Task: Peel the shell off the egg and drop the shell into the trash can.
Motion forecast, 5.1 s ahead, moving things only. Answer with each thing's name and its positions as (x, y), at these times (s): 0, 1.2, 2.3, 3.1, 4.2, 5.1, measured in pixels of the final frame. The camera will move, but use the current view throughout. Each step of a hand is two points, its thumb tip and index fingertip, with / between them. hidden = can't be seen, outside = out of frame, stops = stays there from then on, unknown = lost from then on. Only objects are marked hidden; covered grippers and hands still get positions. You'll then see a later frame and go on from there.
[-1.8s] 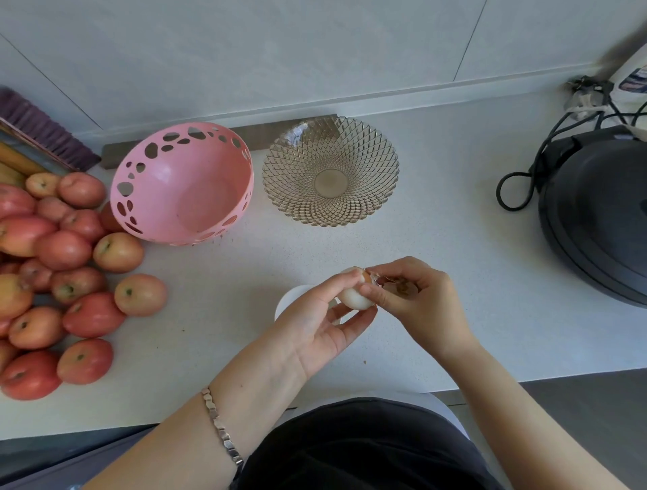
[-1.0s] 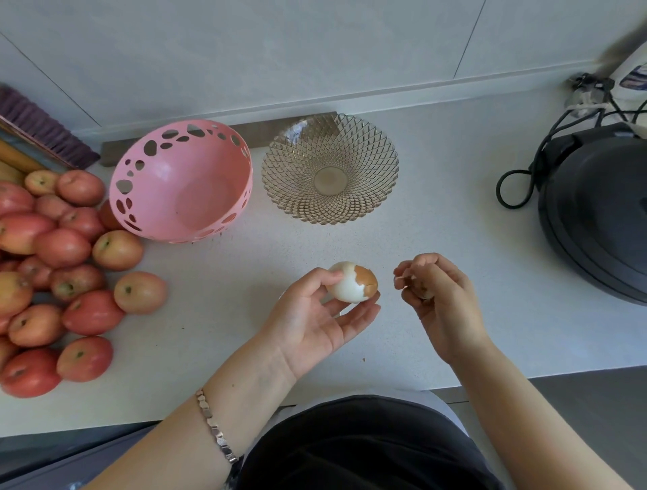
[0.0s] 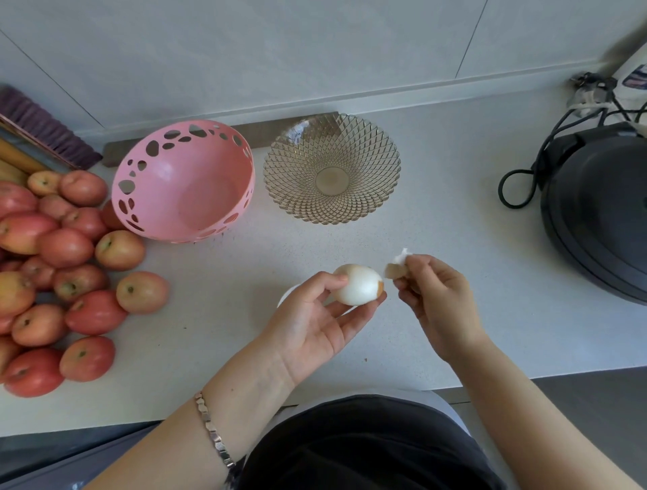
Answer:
brown eggshell pieces: (401, 271) (413, 286) (406, 284) (413, 281) (410, 286) (404, 286)
left hand: (353, 282)/(367, 273) (356, 273)/(362, 276) (367, 268)/(369, 289) (372, 274)/(372, 286) (371, 285)/(355, 262) (362, 281)/(360, 268)
right hand: (406, 259)/(394, 269) (380, 275)/(374, 273) (373, 273)/(368, 272) (381, 270)/(377, 270) (373, 284)/(369, 269) (377, 283)/(368, 271)

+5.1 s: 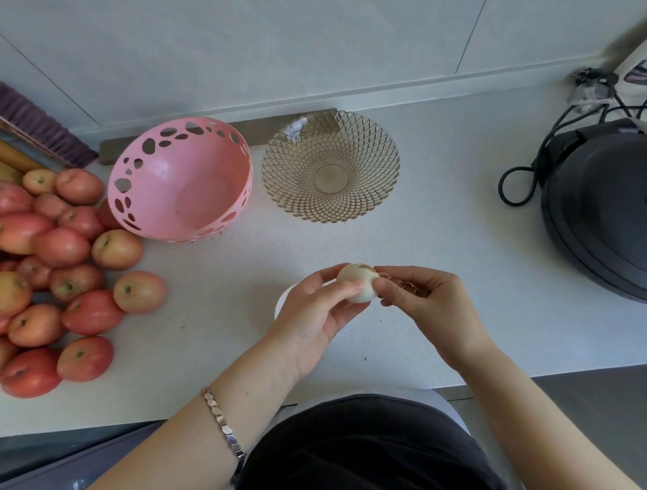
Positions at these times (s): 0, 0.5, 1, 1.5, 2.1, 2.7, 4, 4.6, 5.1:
boiled egg: (358, 283) (352, 281) (352, 285) (353, 289) (205, 342) outside outside outside outside
brown eggshell pieces: (403, 286) (387, 279) (398, 277) (408, 276) (249, 294) outside hidden hidden hidden
left hand: (361, 281)/(359, 268) (351, 267)/(363, 272) (353, 264)/(360, 279) (349, 277)/(365, 281) (193, 333)/(211, 324) outside outside outside outside
right hand: (376, 284)/(367, 271) (383, 269)/(372, 267) (359, 275)/(354, 265) (396, 255)/(391, 264) (230, 287)/(223, 295) outside outside outside outside

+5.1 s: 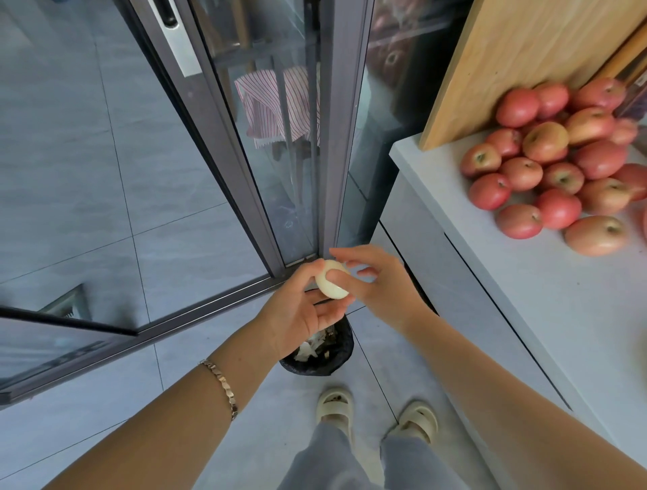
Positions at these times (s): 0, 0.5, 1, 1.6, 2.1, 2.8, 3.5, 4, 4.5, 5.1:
boiled egg: (333, 280) (334, 290) (336, 292) (338, 282) (351, 281) (356, 283) (348, 278) (324, 284) (312, 288) (323, 289)
left hand: (329, 262)/(345, 268) (335, 287)/(351, 278) (330, 292)/(349, 278) (339, 279)/(339, 258) (346, 278)/(352, 270) (350, 265)/(365, 270) (338, 261)/(363, 271) (334, 280)/(355, 279) (305, 272)/(323, 273) (318, 263)/(350, 271)
right hand: (324, 273)/(325, 252) (358, 270)/(350, 274) (344, 296)/(346, 277) (378, 265)/(366, 255) (348, 289)/(350, 260) (359, 282)/(360, 261) (349, 292)/(357, 255) (360, 268)/(344, 269) (347, 276)/(327, 272) (319, 276)/(320, 265)

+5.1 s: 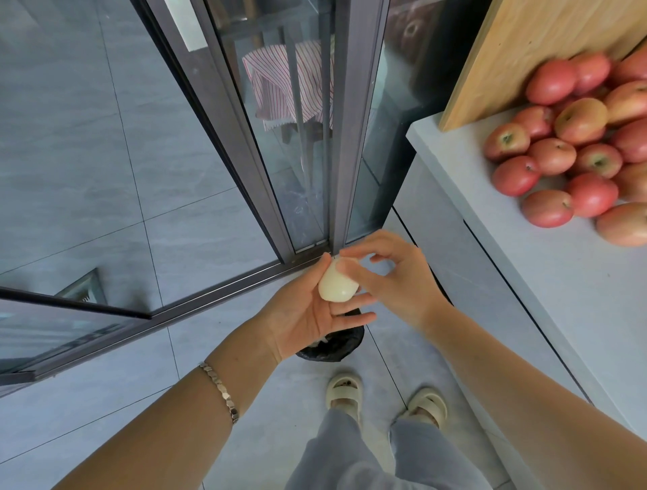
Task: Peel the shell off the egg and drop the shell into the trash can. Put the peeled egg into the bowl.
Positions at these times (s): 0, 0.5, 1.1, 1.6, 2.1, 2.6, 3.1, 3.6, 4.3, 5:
boiled egg: (339, 281) (328, 277) (338, 290) (323, 290) (351, 288) (515, 323) outside outside outside outside
left hand: (333, 253)/(367, 262) (321, 257)/(353, 269) (332, 260)/(358, 286) (319, 266)/(342, 282) (354, 262)/(364, 276) (546, 317)/(533, 319) outside outside outside outside
right hand: (334, 267)/(336, 256) (332, 277)/(335, 248) (341, 258)/(344, 264) (343, 263)/(330, 251) (379, 299)/(372, 292) (555, 338)/(551, 362) outside outside outside outside

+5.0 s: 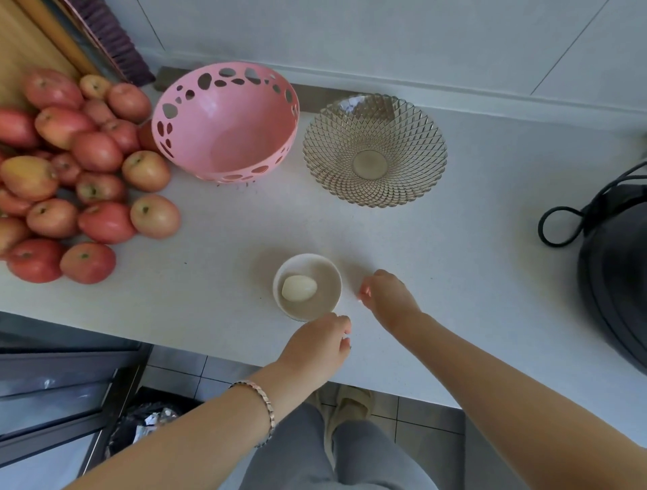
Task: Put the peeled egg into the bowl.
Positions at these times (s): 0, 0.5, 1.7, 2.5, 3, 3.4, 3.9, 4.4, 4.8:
small eggshell fragment: (362, 296) (408, 323) hidden hidden hidden (90, 440) hidden hidden hidden
left hand: (348, 327)/(348, 322) (352, 334)/(351, 332) (329, 368)/(333, 362) (331, 384)/(327, 372) (262, 356)/(268, 354) (52, 485)/(61, 478) outside outside outside
right hand: (369, 290)/(365, 292) (408, 310)/(405, 319) (405, 344)/(406, 341) (372, 370)/(373, 365) (326, 362)/(318, 359) (57, 460)/(74, 475) outside outside outside

